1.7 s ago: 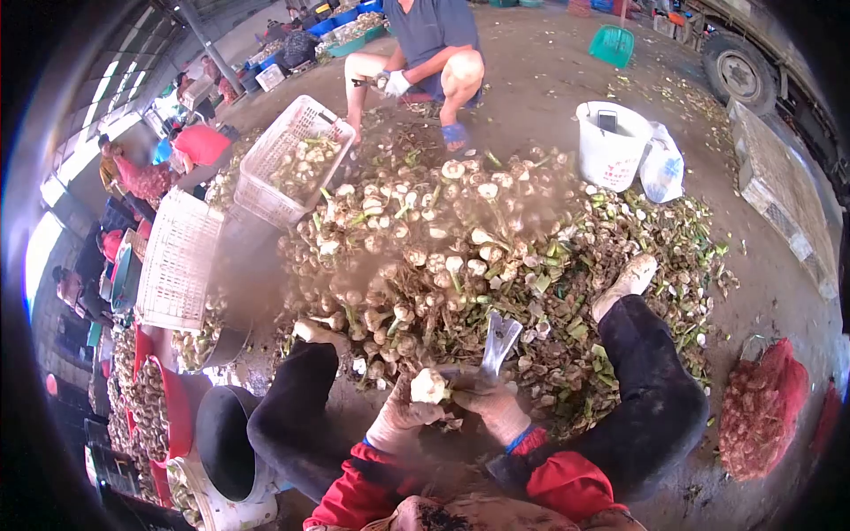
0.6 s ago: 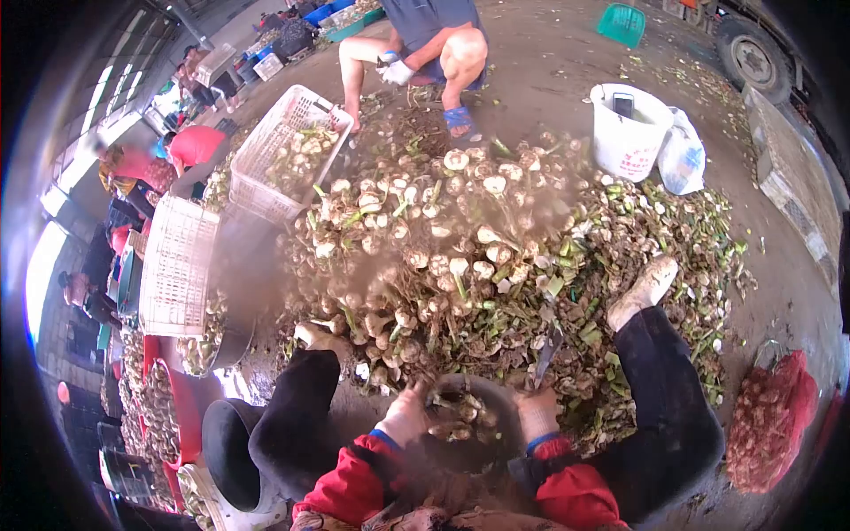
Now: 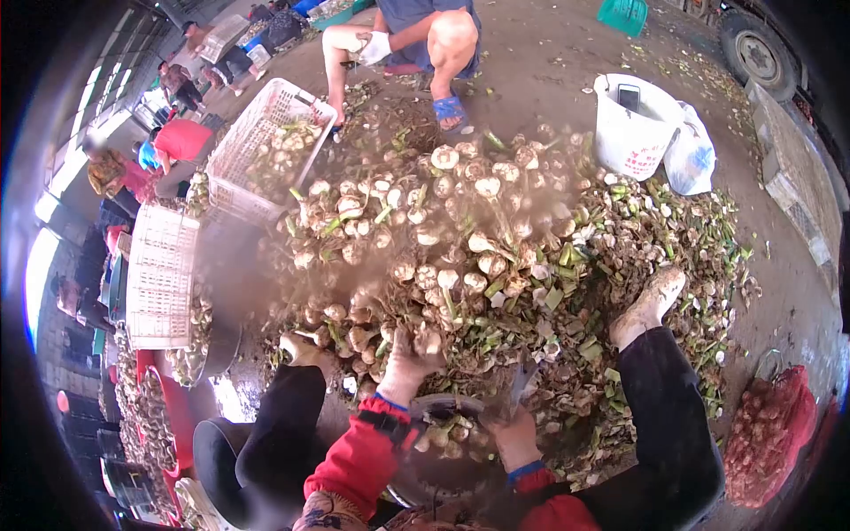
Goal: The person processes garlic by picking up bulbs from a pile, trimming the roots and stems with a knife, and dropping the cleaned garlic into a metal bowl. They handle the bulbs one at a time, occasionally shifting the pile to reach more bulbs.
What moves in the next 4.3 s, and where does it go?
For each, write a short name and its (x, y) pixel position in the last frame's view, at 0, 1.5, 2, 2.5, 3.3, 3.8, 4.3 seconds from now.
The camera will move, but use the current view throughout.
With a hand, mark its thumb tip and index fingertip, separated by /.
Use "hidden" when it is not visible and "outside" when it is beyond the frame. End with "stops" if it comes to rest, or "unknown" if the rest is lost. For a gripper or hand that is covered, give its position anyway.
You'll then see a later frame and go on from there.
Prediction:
wide-bladed metal trimming knife: (517, 389) (477, 438) (524, 406) (516, 409) (497, 414) (424, 461) hidden
garlic bulb: (428, 341) (374, 430) (420, 439) hidden hidden hidden hidden
garlic bulb: hidden hidden hidden hidden (448, 428) (425, 449) (419, 478)
left hand: (395, 329)/(417, 322) (386, 447)/(387, 424) (433, 444)/(449, 421) (448, 309)/(445, 298) (432, 416)/(452, 410) (432, 470)/(423, 420) (415, 477)/(424, 450)
right hand: (483, 418)/(491, 402) (476, 442)/(480, 427) (504, 417)/(511, 405) (503, 407)/(501, 398) (467, 441)/(467, 423) (453, 466)/(453, 450) (520, 408)/(526, 398)

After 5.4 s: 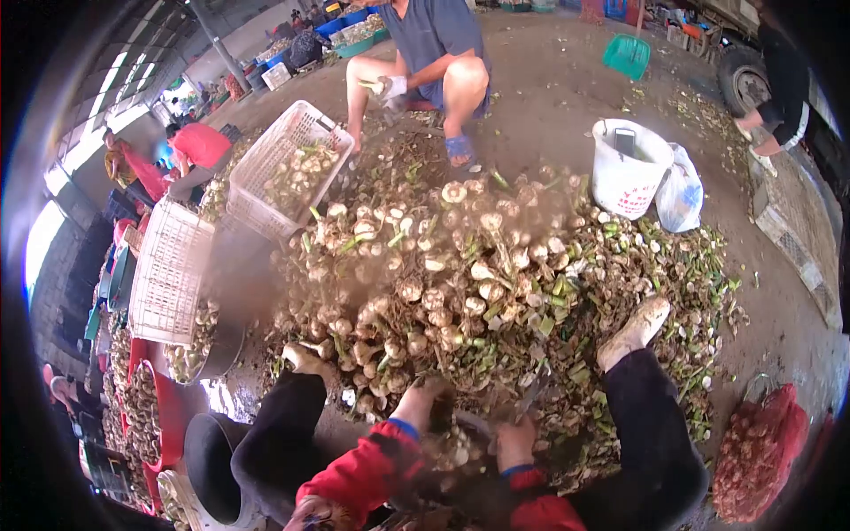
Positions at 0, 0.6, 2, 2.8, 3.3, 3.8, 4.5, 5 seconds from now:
wide-bladed metal trimming knife: (526, 400) (530, 396) hidden (521, 398) (477, 436) (428, 472) (501, 426) (474, 431)
garlic bulb: hidden hidden hidden hidden (429, 437) (432, 461) (398, 433) (429, 433)
left hand: (445, 386)/(449, 384) (450, 320)/(444, 317) (467, 319)/(458, 308) (401, 363)/(397, 350) (439, 462)/(434, 416) (406, 447)/(437, 443) (413, 449)/(398, 416) (439, 451)/(443, 430)
right hand: (498, 422)/(502, 412) (494, 413)/(499, 406) (525, 405)/(525, 398) (505, 407)/(504, 400) (475, 449)/(479, 433) (461, 477)/(457, 461) (491, 435)/(497, 427) (473, 441)/(476, 432)

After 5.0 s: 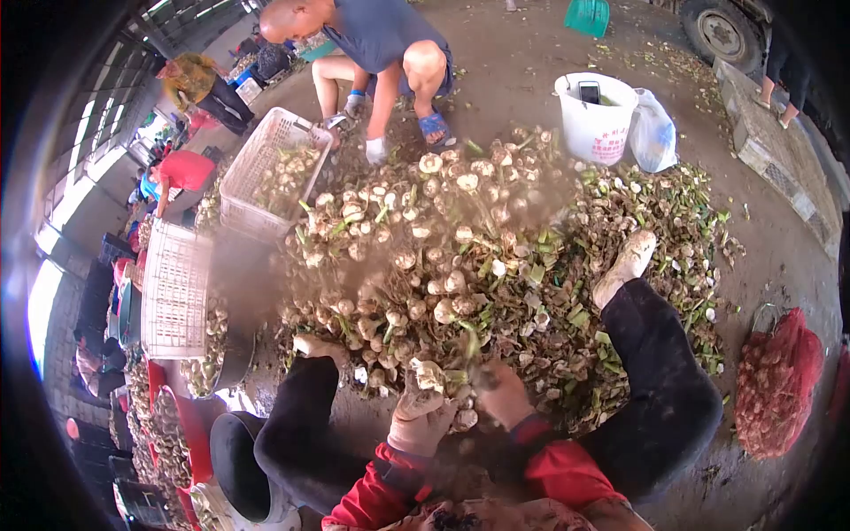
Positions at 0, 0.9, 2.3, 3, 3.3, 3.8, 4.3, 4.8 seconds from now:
wide-bladed metal trimming knife: (478, 378) (528, 344) (535, 342) hidden hidden hidden (488, 363) (447, 411)
garlic bulb with thick green stem: hidden hidden hidden hidden hidden (502, 291) (440, 383) (424, 396)
left hand: (440, 392)/(441, 371) (467, 311)/(460, 299) (476, 344)/(477, 324) (490, 285)/(480, 287) (505, 287)/(505, 283) (487, 319)/(500, 301) (451, 409)/(436, 356) (400, 381)/(432, 377)
right hand: (478, 389)/(480, 379) (502, 356)/(509, 348) (507, 354)/(512, 348) (504, 348)/(514, 339) (517, 367)/(508, 356) (528, 340)/(535, 318) (470, 388)/(459, 370) (464, 418)/(460, 403)

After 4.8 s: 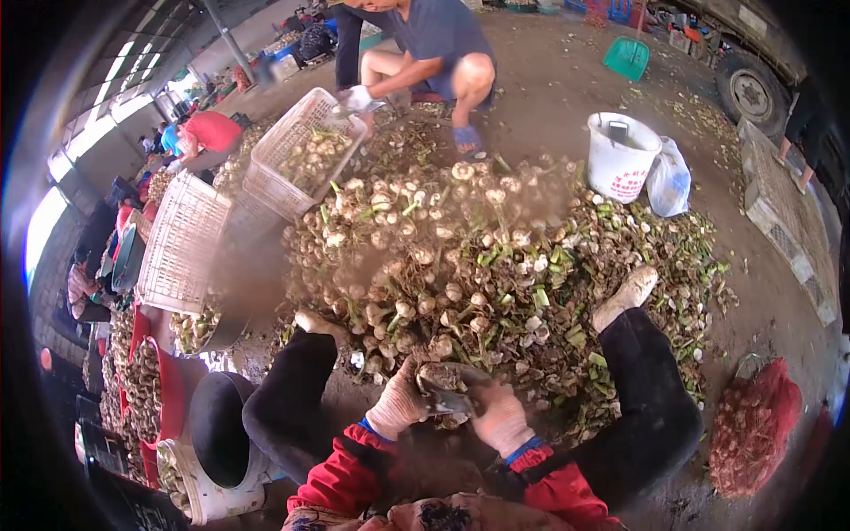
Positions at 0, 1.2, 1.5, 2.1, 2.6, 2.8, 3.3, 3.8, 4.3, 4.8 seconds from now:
wide-bladed metal trimming knife: (452, 397) (464, 388) (484, 374) (558, 346) (539, 344) (486, 361) (444, 392) (483, 379) (533, 355) (508, 365)
garlic bulb with thick green stem: (436, 377) (413, 348) (434, 354) hidden hidden hidden hidden hidden hidden hidden
garlic bulb: hidden hidden hidden hidden (458, 317) (448, 342) (449, 374) (406, 350) (447, 363) hidden
left hand: (415, 359)/(446, 361) (406, 359)/(421, 343) (439, 372)/(444, 352) (475, 325)/(463, 322) (465, 344)/(460, 309) (456, 353)/(455, 328) (422, 358)/(449, 358) (409, 349)/(423, 336) (449, 374)/(462, 359) (479, 301)/(471, 302)
right hand: (467, 405)/(465, 391) (463, 391)/(468, 377) (492, 377)/(496, 368) (519, 353)/(529, 349) (509, 354)/(513, 347) (490, 373)/(494, 357) (473, 399)/(470, 380) (483, 381)/(487, 372) (507, 367)/(513, 364) (518, 353)/(510, 350)

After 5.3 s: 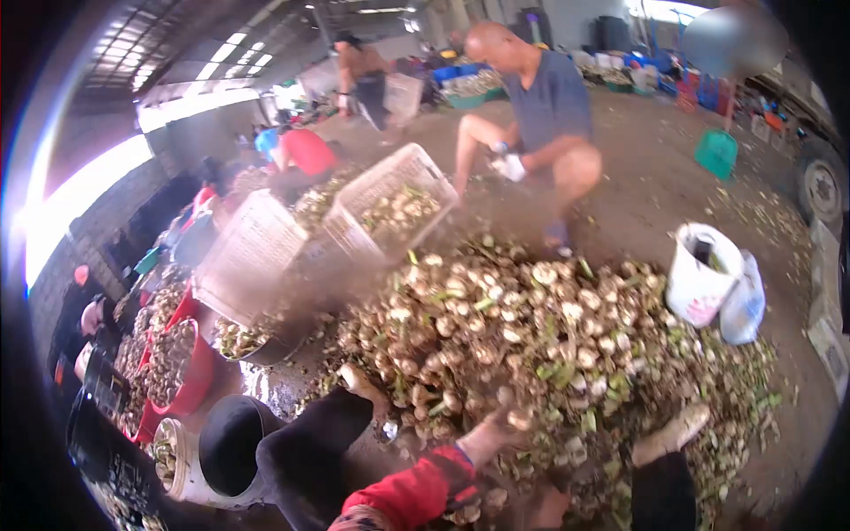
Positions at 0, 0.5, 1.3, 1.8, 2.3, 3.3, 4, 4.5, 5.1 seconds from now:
wide-bladed metal trimming knife: (500, 492) (461, 495) (503, 503) (574, 485) (576, 469) (575, 468) (474, 498) (574, 481) (511, 485)
garlic bulb: (518, 419) (471, 483) (444, 466) (477, 493) hidden hidden hidden hidden hidden
garlic bulb: hidden hidden hidden hidden hidden (526, 420) (492, 485) (473, 500) (475, 470)
left hand: (525, 435)/(526, 411) (458, 459)/(480, 473) (443, 472)/(455, 460) (485, 499)/(496, 482) (505, 424)/(480, 425) (526, 441)/(530, 420) (481, 466)/(500, 477) (475, 503)/(487, 492) (472, 488)/(483, 464)
right hand: (540, 478)/(550, 469) (479, 514)/(486, 492) (504, 498)/(511, 491) (544, 485)/(552, 480) (543, 475)/(550, 471) (546, 473)/(553, 466) (502, 509)/(505, 496) (557, 485)/(564, 481) (506, 495)/(510, 489)

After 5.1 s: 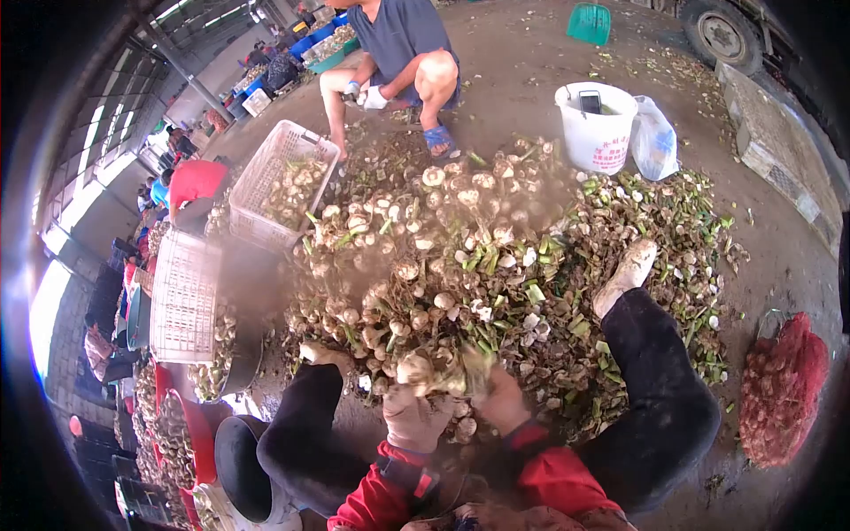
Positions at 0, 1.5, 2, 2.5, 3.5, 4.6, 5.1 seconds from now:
wide-bladed metal trimming knife: (478, 380) hidden hidden hidden (403, 410) (490, 369) (496, 358)
garlic bulb: hidden hidden hidden hidden (380, 390) (357, 381) hidden

